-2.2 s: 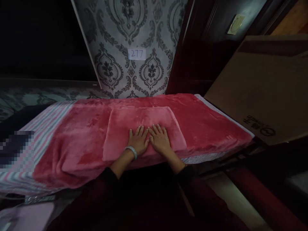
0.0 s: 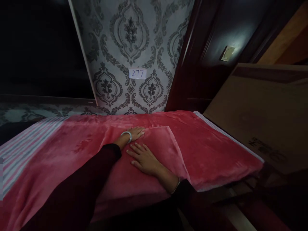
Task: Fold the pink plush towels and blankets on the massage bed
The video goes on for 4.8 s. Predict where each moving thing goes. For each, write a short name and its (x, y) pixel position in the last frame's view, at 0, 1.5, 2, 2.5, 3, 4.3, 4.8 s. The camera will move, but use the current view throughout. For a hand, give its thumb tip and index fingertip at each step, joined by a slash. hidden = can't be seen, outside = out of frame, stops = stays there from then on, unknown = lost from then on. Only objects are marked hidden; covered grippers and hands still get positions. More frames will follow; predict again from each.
left hand: (143, 133)/(144, 129) (112, 132)/(106, 128) (141, 157)/(142, 146) (106, 167)/(106, 154) (142, 186)/(139, 167) (114, 132)/(111, 131) unknown
right hand: (130, 164)/(126, 153) (168, 134)/(170, 128) (145, 155)/(143, 145) (175, 156)/(175, 148) (151, 178)/(149, 164) (165, 133)/(167, 129) (170, 125)/(170, 126)

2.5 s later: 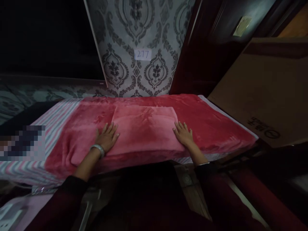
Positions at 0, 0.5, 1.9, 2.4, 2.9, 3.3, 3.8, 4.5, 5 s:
folded pink plush towel: (145, 126) (145, 126) (145, 131) (144, 128) (145, 115) (143, 121) stops
left hand: (118, 134)/(117, 126) (146, 148)/(144, 136) (122, 111)/(119, 111) unknown
right hand: (174, 129)/(174, 123) (153, 143)/(152, 134) (166, 112)/(168, 109) (171, 103)/(171, 104) (182, 121)/(179, 116) (158, 123)/(158, 114) (153, 128)/(154, 119) (168, 115)/(167, 112) (153, 110)/(153, 107)

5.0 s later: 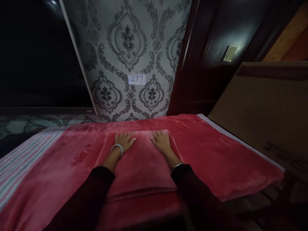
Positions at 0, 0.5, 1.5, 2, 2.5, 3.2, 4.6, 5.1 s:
right hand: (151, 138)/(152, 134) (161, 134)/(162, 132) (164, 163)/(166, 151) (183, 166)/(182, 157) (191, 172)/(191, 162) (152, 179)/(152, 164) (161, 140)/(163, 135) (169, 144)/(167, 143)

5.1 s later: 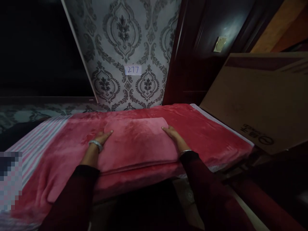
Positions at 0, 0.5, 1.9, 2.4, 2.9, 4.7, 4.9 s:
folded pink plush towel: (138, 139) (137, 141) (136, 140) (138, 131) (141, 144) (142, 137) (141, 139)
left hand: (112, 130)/(110, 134) (111, 139)/(110, 135) (98, 166)/(105, 154) unknown
right hand: (162, 127)/(161, 127) (168, 135)/(167, 135) (177, 156)/(169, 147) (181, 100)/(180, 93) (147, 124)/(147, 119) (181, 145)/(178, 141) (184, 145)/(178, 140)

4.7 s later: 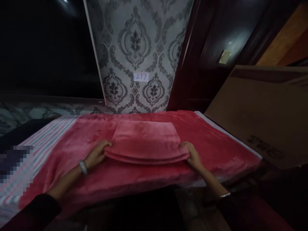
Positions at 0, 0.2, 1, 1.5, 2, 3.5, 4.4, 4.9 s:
left hand: (116, 145)/(112, 141) (116, 147)/(116, 143) (146, 154)/(146, 142) (126, 152)/(124, 143) (150, 161)/(150, 147) (138, 172)/(142, 155) (137, 168)/(141, 154) (166, 134)/(167, 128)
right hand: (185, 152)/(181, 147) (188, 152)/(181, 146) (157, 151)/(158, 141) (173, 151)/(173, 144) (150, 147)/(146, 139) (128, 141)/(123, 135) (147, 139)/(144, 130) (158, 150)/(156, 140)

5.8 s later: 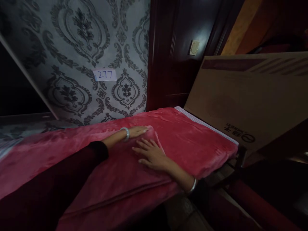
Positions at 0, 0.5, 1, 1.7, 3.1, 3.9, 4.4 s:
left hand: (146, 130)/(149, 128) (139, 138)/(143, 133) (136, 135)/(140, 132) (119, 140)/(125, 136) unknown
right hand: (136, 162)/(131, 148) (129, 176)/(121, 162) (122, 190)/(112, 171) (105, 203)/(92, 188) (115, 189)/(106, 172) (146, 205)/(135, 181) (123, 165)/(118, 152)

